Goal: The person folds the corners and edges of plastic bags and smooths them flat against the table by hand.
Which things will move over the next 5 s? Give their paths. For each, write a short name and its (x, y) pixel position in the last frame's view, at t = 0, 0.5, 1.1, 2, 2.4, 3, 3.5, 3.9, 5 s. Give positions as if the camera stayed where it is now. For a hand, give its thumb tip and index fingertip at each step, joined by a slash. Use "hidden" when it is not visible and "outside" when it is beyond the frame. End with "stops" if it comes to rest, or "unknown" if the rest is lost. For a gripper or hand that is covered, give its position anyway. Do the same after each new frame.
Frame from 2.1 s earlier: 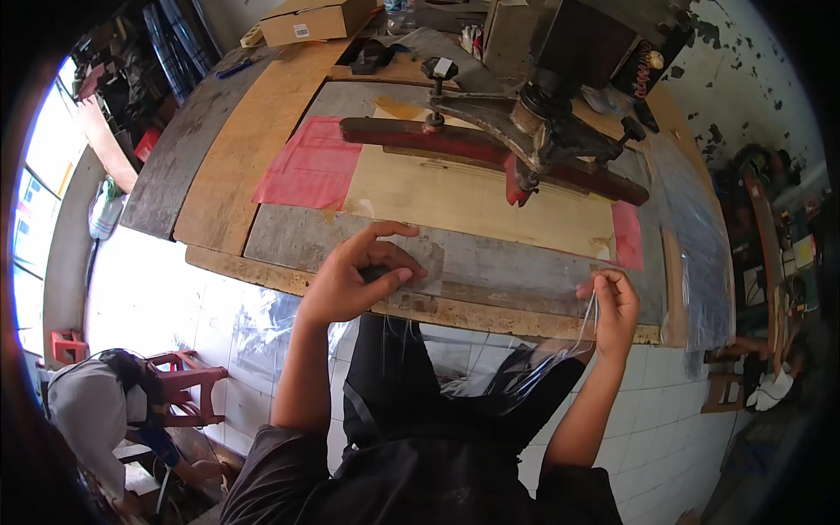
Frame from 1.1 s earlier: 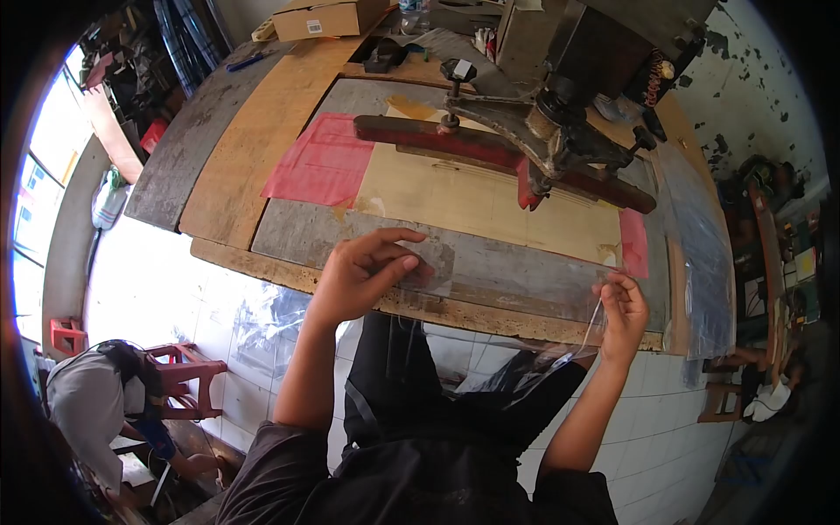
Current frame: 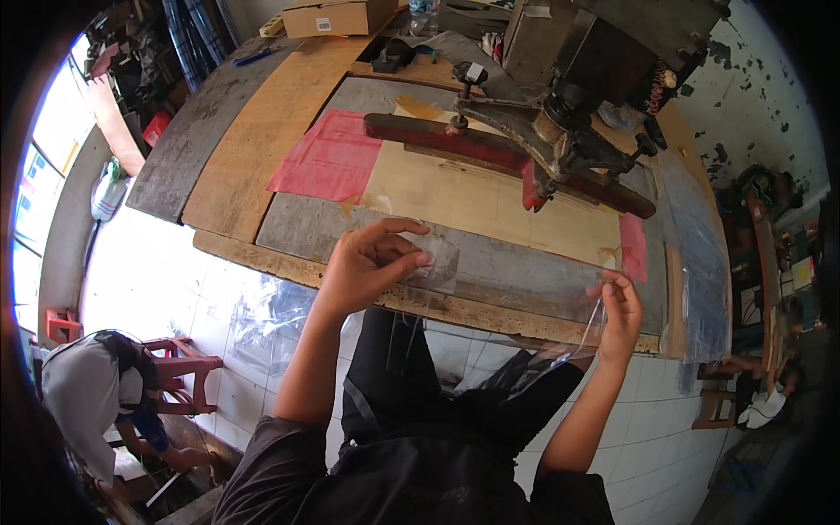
clear plastic bag: (499, 319) (495, 317) (496, 319) (480, 321) (478, 319) (502, 313) (505, 311) stops
left hand: (422, 260)/(422, 233) (422, 255)/(423, 232) (415, 249)/(415, 226) (418, 254)/(420, 224) (418, 253)/(421, 227) (412, 246)/(413, 221) stops
right hand: (605, 285)/(602, 275) (602, 290)/(605, 275) (596, 297)/(603, 276) (584, 327)/(598, 317) (591, 331)/(594, 328) (616, 291)/(623, 297) (627, 279)/(629, 284) (626, 285)/(626, 294) (628, 284)/(630, 273)

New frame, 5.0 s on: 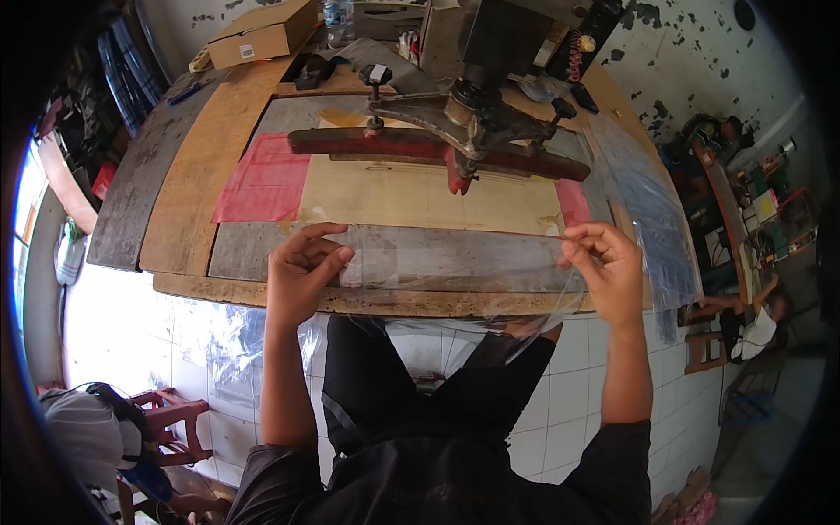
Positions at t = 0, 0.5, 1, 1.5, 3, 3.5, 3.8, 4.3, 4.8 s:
clear plastic bag: (450, 297) (452, 297) (443, 303) (442, 304) (455, 279) (451, 267) (454, 260) (455, 251) (454, 250)
left hand: (346, 251)/(341, 228) (345, 252)/(340, 229) (346, 251)/(343, 228) (344, 247)/(348, 246) (369, 189)/(363, 183) (372, 192)/(372, 187) (368, 203)/(375, 189) (371, 190)/(377, 175) (370, 190)/(375, 175)
right hand: (566, 244)/(567, 233) (569, 260)/(564, 245) (558, 253)/(562, 255) (551, 255)/(551, 255) (526, 200)/(533, 199) (528, 199)/(528, 196) (535, 204)/(529, 198) (532, 195)/(527, 189) (530, 194)/(525, 188)

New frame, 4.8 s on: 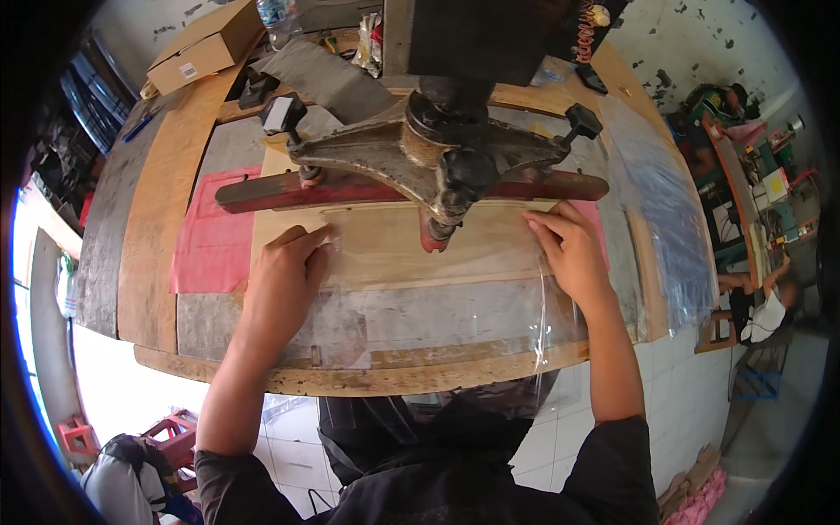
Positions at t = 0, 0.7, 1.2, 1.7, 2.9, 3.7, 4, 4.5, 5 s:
clear plastic bag: (436, 315) (429, 315) (432, 318) (435, 321) (437, 321) (444, 338) stops
left hand: (323, 250)/(328, 226) (321, 250)/(324, 226) (323, 250)/(330, 222) (324, 249)/(327, 228) (322, 254)/(325, 224) (304, 330)/(308, 315) (297, 330)/(301, 318) (293, 331)/(294, 319) (292, 331)/(293, 319)
right hand: (532, 226)/(527, 216) (535, 223)/(528, 210) (534, 226)/(529, 212) (537, 228)/(531, 215) (536, 230)/(530, 212) (575, 304)/(569, 287) stops

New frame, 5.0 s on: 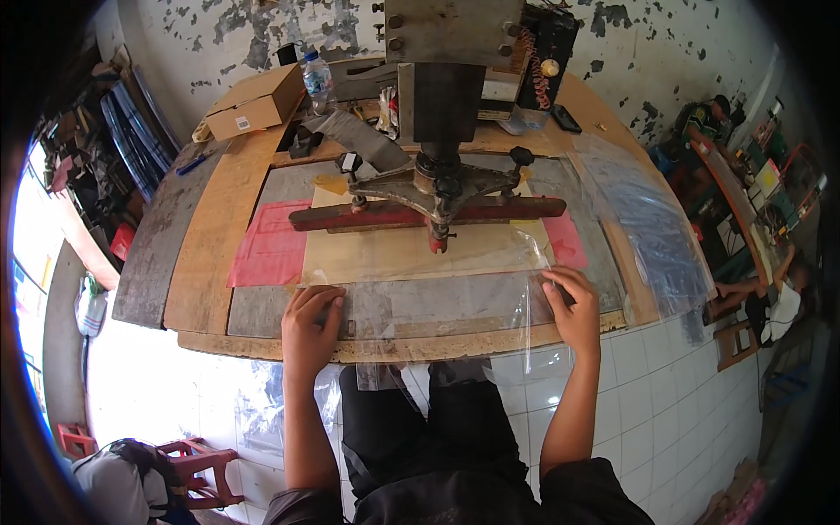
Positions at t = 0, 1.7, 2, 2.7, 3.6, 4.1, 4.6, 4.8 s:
left hand: (337, 300)/(338, 293) (336, 300)/(338, 293) (336, 300)/(338, 293) (334, 306)/(336, 298) (368, 320)/(363, 302) (345, 292)/(353, 286) stops

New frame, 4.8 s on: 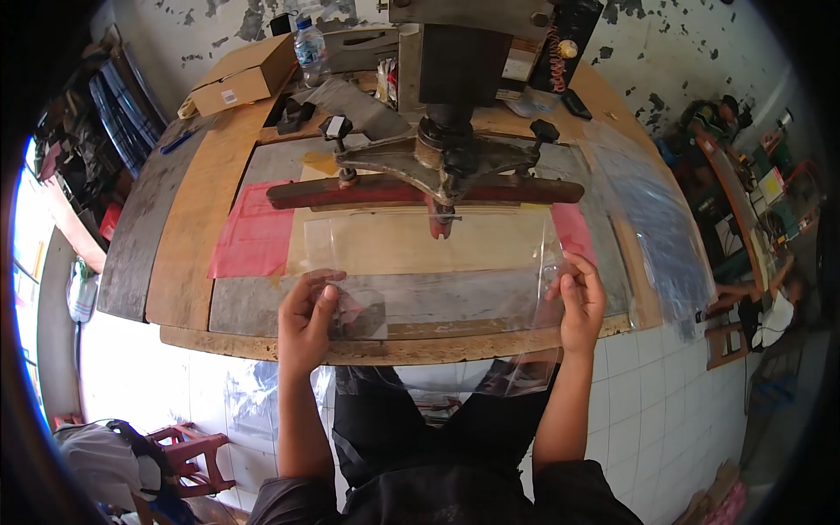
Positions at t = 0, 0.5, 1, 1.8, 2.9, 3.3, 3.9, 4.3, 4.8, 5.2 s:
clear plastic bag: (436, 302) (432, 324) (434, 335) (422, 336) (435, 353) (432, 361) (444, 356) stops
left hand: (332, 285)/(340, 275) (338, 294)/(347, 297) (331, 293)/(342, 298) (320, 299)/(326, 288) (311, 304)/(325, 296) (317, 320)/(335, 315) (344, 309)/(349, 305) (340, 304)/(338, 295) (323, 301)/(321, 293) (322, 300)/(319, 290)
right hand: (564, 276)/(565, 254) (529, 294)/(539, 257) (533, 286)/(532, 266) (538, 330)/(545, 289) (575, 339)/(577, 329) (556, 331)/(549, 323) (555, 306)/(553, 297) (551, 309)/(566, 279) (557, 318)/(568, 288) (572, 322)/(592, 287)

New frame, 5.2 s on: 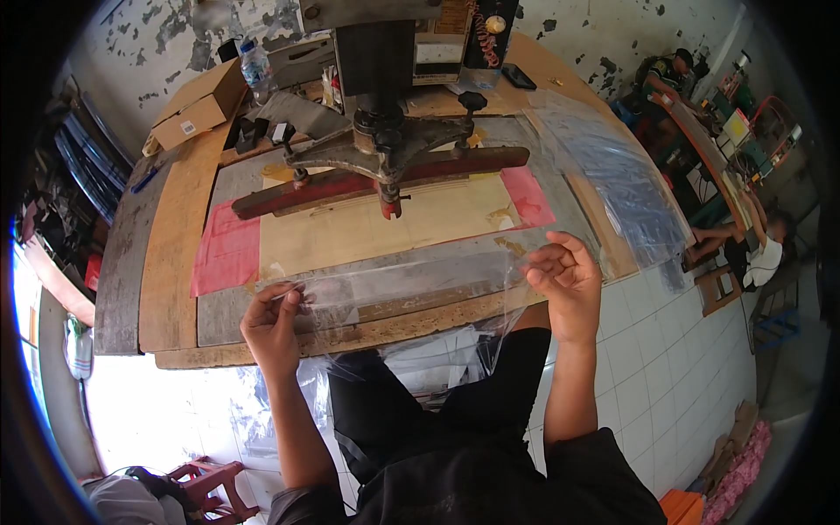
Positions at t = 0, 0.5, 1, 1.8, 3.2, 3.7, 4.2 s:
clear plastic bag: (407, 325) (403, 334) (428, 385) (412, 355) (453, 402) (458, 402) (451, 390)
left hand: (293, 293)/(289, 285) (284, 299)/(263, 273) (429, 380)/(413, 361) (307, 340)/(297, 337) (420, 420)/(396, 391) (430, 420)/(404, 399) (413, 400)/(401, 384)
right hand: (530, 272)/(544, 235) (519, 305)/(542, 263) (449, 372)/(443, 335) (488, 361)/(490, 332) (489, 403)/(412, 388) (500, 405)/(412, 401) (491, 372)/(414, 374)

